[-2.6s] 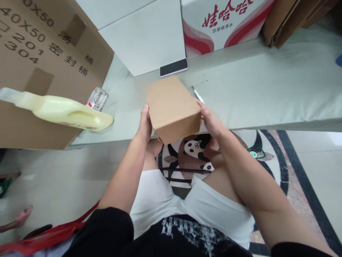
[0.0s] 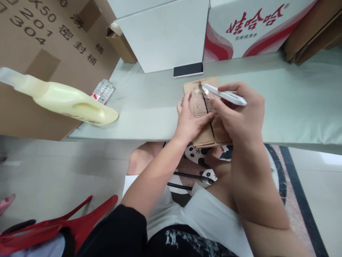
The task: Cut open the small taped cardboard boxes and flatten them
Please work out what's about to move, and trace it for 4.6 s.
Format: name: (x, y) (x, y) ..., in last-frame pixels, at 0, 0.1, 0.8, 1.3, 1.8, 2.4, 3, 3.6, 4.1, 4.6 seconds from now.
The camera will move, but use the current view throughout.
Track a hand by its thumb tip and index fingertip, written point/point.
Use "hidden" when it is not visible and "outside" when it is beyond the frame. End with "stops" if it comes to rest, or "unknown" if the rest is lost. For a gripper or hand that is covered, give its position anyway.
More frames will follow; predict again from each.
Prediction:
small brown cardboard box: (206, 113) (206, 113) (207, 115) (204, 114) (204, 115) (204, 115) (204, 114) (199, 113) (178, 112) (186, 110)
white utility knife: (224, 95) (226, 96) (228, 100) (223, 101) (217, 102) (221, 105) (222, 109) (239, 101) (223, 98) (223, 98)
left hand: (214, 113)/(192, 90) (214, 115)/(192, 90) (207, 104)/(204, 85) (201, 102)/(200, 86) (201, 102)/(200, 86) (201, 102)/(201, 87) (200, 102)/(200, 87) (189, 105)/(186, 89) unknown
right hand: (211, 94)/(213, 94) (216, 94)/(216, 93) (222, 98)/(217, 93) (216, 101)/(210, 95) (210, 101)/(206, 95) (214, 104)/(209, 100) (216, 107)/(209, 105) (232, 105)/(233, 96) (211, 121)/(202, 116) (207, 121)/(214, 110)

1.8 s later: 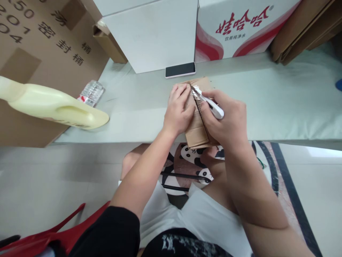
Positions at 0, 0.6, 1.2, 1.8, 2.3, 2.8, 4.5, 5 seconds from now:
small brown cardboard box: (197, 116) (198, 116) (199, 115) (203, 113) (183, 111) (200, 104) (201, 144) (187, 146)
white utility knife: (209, 103) (213, 106) (214, 110) (231, 101) (212, 101) stops
left hand: (193, 103)/(192, 87) (193, 102)/(193, 88) (193, 102)/(192, 88) (181, 106)/(178, 90) unknown
right hand: (202, 102)/(197, 96) (205, 105)/(200, 100) (208, 108)/(201, 106) (224, 105)/(225, 96) (204, 121)/(195, 117) (200, 122)/(206, 111) (218, 116)/(204, 122) (201, 116)/(197, 122)

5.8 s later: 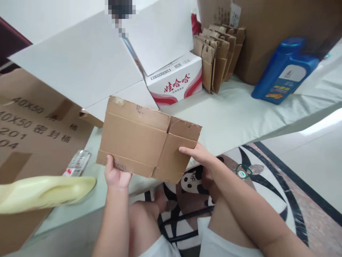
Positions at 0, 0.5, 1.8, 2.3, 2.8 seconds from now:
small brown cardboard box: (149, 141) (217, 85) (222, 59) (219, 57) (177, 81)
left hand: (108, 153)/(116, 150) (133, 141)/(139, 139) (128, 140)/(137, 140) (131, 139)/(139, 139) (105, 154)/(112, 152)
right hand: (177, 149)/(175, 143) (223, 121)/(233, 120) (229, 62)/(233, 61) (215, 77)/(223, 82) (154, 116)/(157, 117)

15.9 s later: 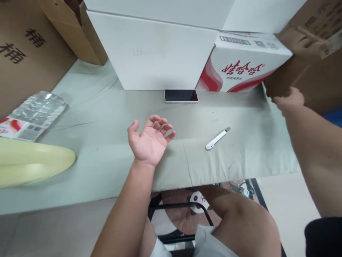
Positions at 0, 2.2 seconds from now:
small brown cardboard box: (79, 30) (148, 149)
left hand: (133, 117)/(155, 121) (35, 161)/(70, 133)

